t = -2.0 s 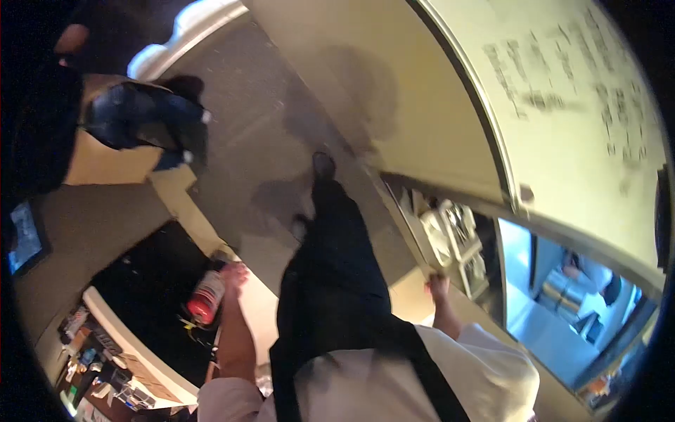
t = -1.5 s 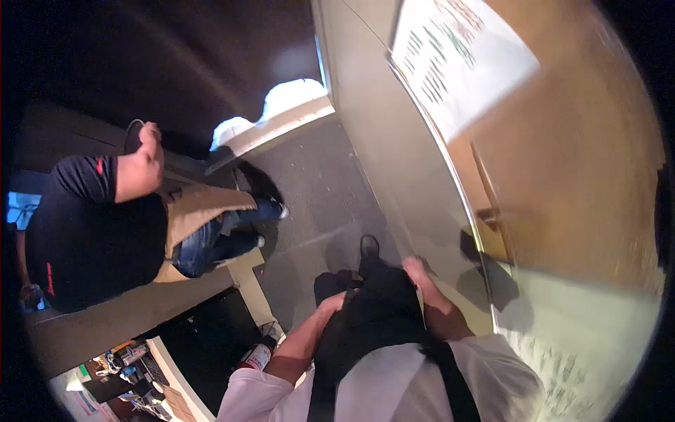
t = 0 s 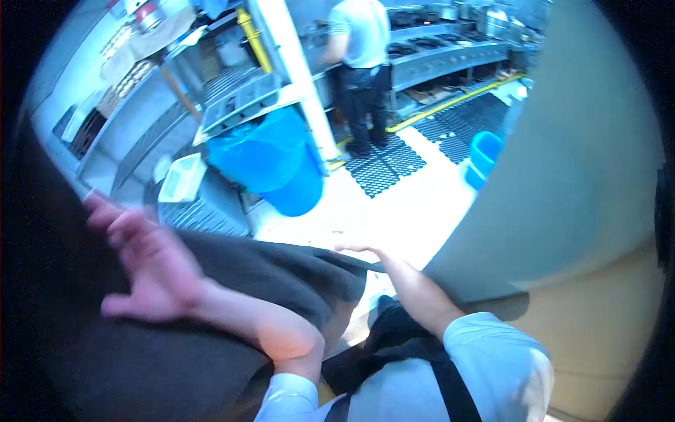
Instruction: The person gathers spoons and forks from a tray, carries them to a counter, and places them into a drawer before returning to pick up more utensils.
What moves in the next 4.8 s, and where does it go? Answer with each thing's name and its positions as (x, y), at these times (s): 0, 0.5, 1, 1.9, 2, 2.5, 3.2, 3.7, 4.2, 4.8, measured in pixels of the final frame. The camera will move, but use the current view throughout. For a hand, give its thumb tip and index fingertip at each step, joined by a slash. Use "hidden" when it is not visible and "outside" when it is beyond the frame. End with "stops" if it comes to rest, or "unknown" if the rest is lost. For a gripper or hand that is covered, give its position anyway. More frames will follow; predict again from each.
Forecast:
dark brown curtain: (179, 332) (223, 379) (223, 379) hidden hidden hidden hidden hidden hidden hidden
left hand: (109, 319)/(93, 213) (177, 274)/(174, 270) (263, 299)/(267, 300) (216, 136)/(231, 132) (215, 135)/(227, 127) (213, 128)/(222, 120) (205, 140)/(203, 145) (205, 139)/(202, 139) (233, 111)/(231, 109) (235, 114)/(231, 114)
right hand: (338, 243)/(339, 226) (306, 251)/(308, 245) (282, 215)/(284, 213) (247, 104)/(248, 101) (247, 104)/(249, 100) (248, 105)/(249, 101) (277, 90)/(282, 86) (274, 96)/(279, 94) (245, 88)/(248, 86) (241, 95)/(247, 92)

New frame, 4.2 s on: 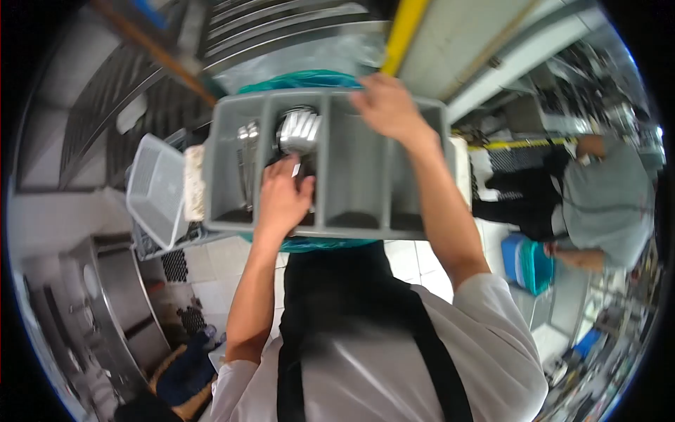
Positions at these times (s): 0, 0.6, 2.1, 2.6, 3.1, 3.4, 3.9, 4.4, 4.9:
bunch of metal forks: (298, 151) (299, 152) (294, 151) (292, 148) (290, 141) (262, 155) (298, 166) (235, 197) (234, 199)
left hand: (305, 177)/(294, 154) (304, 172)/(291, 168) (292, 157)/(283, 157) (301, 157)/(289, 161) (294, 152)/(282, 154) (268, 158)/(263, 165) (303, 161)/(307, 173) (229, 189)/(245, 196) (228, 191)/(241, 202)
right hand: (351, 101)/(357, 86) (325, 101)/(340, 86) (325, 101)/(339, 86) (326, 101)/(340, 87) (327, 101)/(340, 87) (327, 93)/(339, 77) (287, 109)/(277, 107) (295, 123)/(290, 116) (296, 161)/(291, 165)

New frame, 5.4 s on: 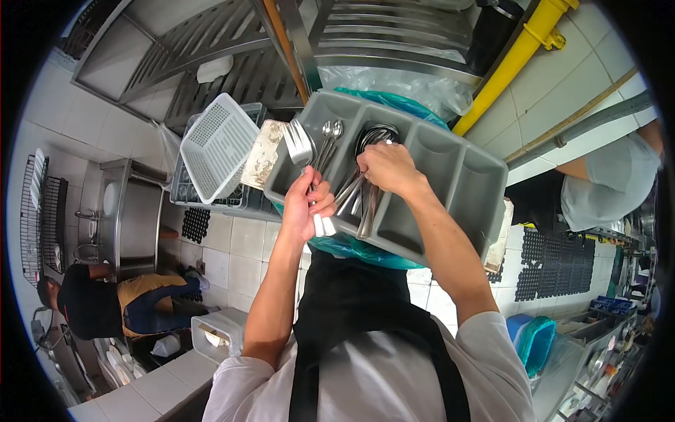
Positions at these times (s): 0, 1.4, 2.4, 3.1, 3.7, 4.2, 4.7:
bunch of metal forks: (309, 177) (336, 171) (425, 161) (454, 163) (448, 158) stops
bunch of large metal spoons: (364, 181) (364, 181) (376, 164) stops
left hand: (306, 167)/(315, 182) (329, 162)/(346, 168) (373, 185)/(365, 173) (398, 196)/(404, 183) (390, 213)/(396, 199) (364, 179)/(362, 168) (359, 178)/(355, 166)
right hand: (371, 171)/(369, 170) (351, 179)/(329, 163) (448, 101)/(437, 106) (478, 110)/(470, 109) stops

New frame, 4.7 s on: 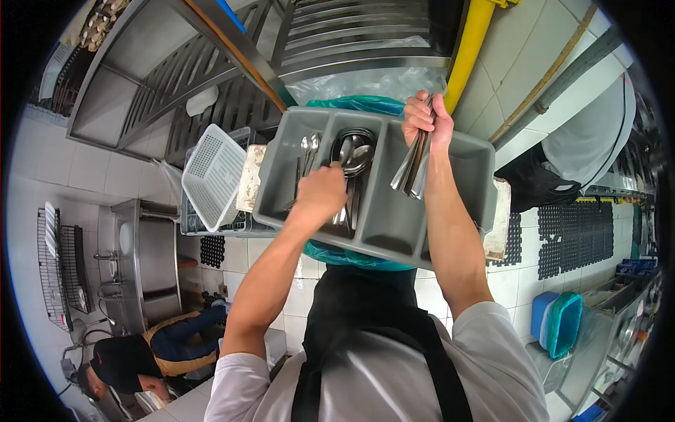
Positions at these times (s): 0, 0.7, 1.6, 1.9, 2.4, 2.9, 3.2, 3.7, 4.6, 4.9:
bunch of metal forks: (418, 151) (416, 151) (415, 151) (414, 152) (413, 153) (412, 155) (410, 155) (406, 155) (402, 137) (403, 138)
bunch of large metal spoons: (347, 169) (352, 170) (351, 173) (350, 177) (350, 176) (346, 168) (343, 172) (325, 166) (402, 118) (399, 116)
left hand: (336, 189)/(331, 177) (347, 188)/(343, 176) (345, 183)/(344, 180) (324, 165)/(324, 151) (343, 182)/(340, 170) (345, 188)/(337, 168) (341, 185)/(335, 176) (333, 176)/(336, 174) (393, 137)/(392, 101) (387, 143)/(388, 104)

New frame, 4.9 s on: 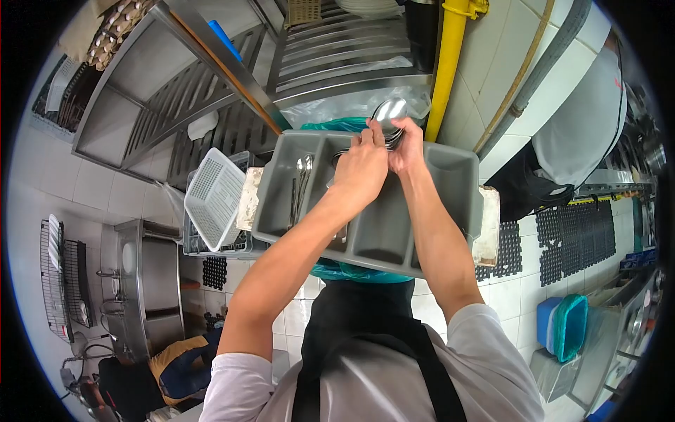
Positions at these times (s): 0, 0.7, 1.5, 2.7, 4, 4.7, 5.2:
bunch of metal forks: (388, 154) (382, 161) (302, 253) (242, 342) (258, 354) stops
bunch of large metal spoons: (382, 134) (388, 145) (294, 245) (232, 323) (241, 330) stops
round metal serving spoon: hidden hidden hidden (244, 226) (325, 156) (359, 205) (359, 205)
left hand: (372, 160)/(371, 124) (384, 169)/(365, 141) (327, 265)/(336, 263) (245, 324)/(249, 339) (250, 315)/(251, 331) stops
right hand: (396, 116)/(378, 114) (401, 122)/(386, 114) (298, 227)/(274, 213) (239, 262)/(239, 243) (349, 119)/(340, 110) (355, 152)/(356, 142) (340, 148)/(341, 143)

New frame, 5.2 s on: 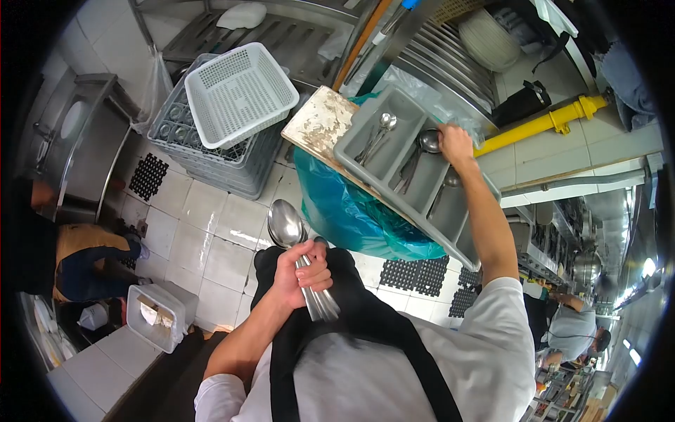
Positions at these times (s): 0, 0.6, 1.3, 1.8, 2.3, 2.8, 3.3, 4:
bunch of metal forks: (315, 293) (320, 293) (316, 292) (316, 294) (321, 294) (318, 295) (306, 303) (295, 298)
bunch of large metal spoons: (301, 256) (310, 256) (302, 256) (304, 258) (311, 256) (307, 256) (297, 266) (284, 261)
round metal soup spoon: (425, 148) (468, 180) (453, 184) (453, 184) (453, 184) (454, 181) (452, 179) (455, 175)
small round metal spoon: (410, 164) (410, 164) (425, 150) (434, 142) (462, 188) (455, 185) (450, 181) (450, 179)
left hand: (310, 241)/(316, 258) (320, 241)/(323, 259) (311, 240)/(316, 257) (312, 242)/(317, 259) (320, 240)/(324, 257) (317, 240)/(320, 255) (308, 249)/(310, 266) (297, 245)/(297, 262)
right hand: (441, 134)/(441, 130) (478, 163)/(478, 159) (443, 140)/(443, 132) (450, 130)/(449, 122) (474, 168)/(472, 166) (437, 193)/(443, 196) (434, 185)/(436, 190) (444, 183)/(447, 187)

